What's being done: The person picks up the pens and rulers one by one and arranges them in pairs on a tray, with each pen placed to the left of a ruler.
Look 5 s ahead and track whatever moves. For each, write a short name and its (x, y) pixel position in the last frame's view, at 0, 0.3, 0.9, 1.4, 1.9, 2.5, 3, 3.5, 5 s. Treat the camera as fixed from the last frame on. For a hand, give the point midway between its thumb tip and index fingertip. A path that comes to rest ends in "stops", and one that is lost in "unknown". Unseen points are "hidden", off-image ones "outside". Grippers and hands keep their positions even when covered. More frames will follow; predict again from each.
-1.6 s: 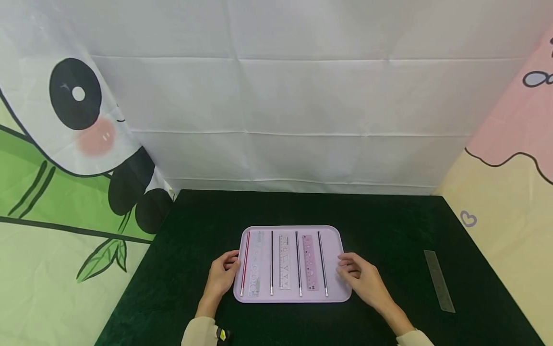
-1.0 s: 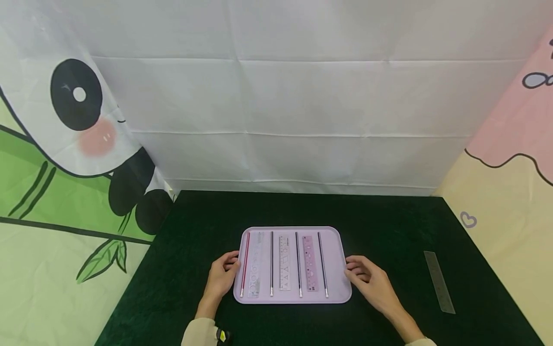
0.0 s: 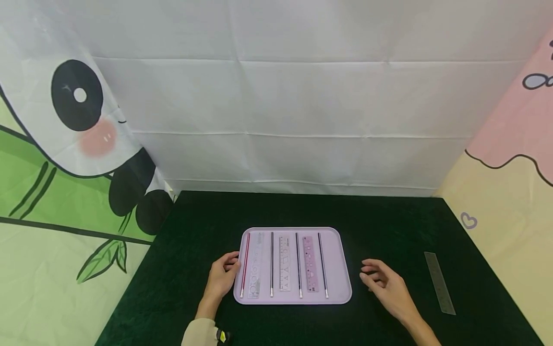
right hand: (353, 267) (359, 268) (369, 268) (376, 267) (384, 266) (394, 268) (405, 272) (419, 275) (433, 286)

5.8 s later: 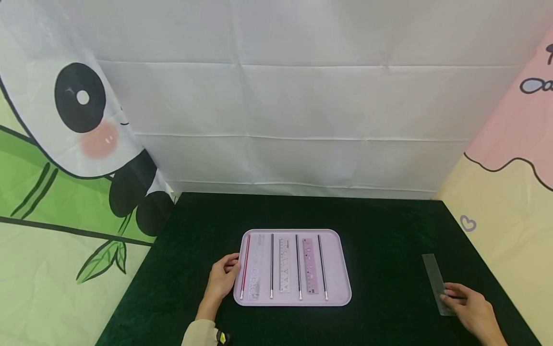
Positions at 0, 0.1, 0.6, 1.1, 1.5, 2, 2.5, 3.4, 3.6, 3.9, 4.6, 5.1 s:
clear plastic ruler: (437, 284) (438, 284) (437, 285) (433, 281) (431, 280) (424, 278) (414, 274) (392, 267) (386, 265) (380, 264) (367, 262) (358, 261)
right hand: (433, 290) (434, 290) (431, 290) (427, 286) (424, 284) (418, 282) (410, 279) (386, 272) (382, 271) (375, 270) (362, 267) (354, 267)

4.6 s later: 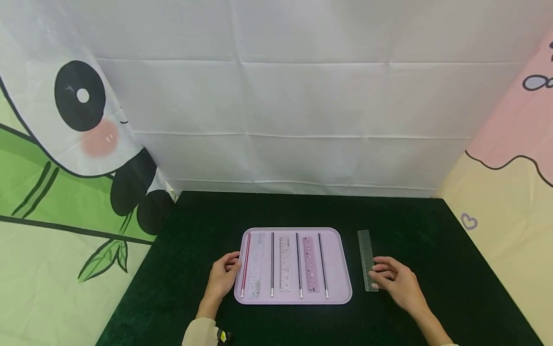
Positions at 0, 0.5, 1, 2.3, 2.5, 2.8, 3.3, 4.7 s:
clear plastic ruler: (367, 260) (359, 260) (351, 260) (339, 261) (338, 261) (336, 262) (335, 263) hidden
right hand: (363, 265) (355, 265) (347, 265) (335, 266) stops

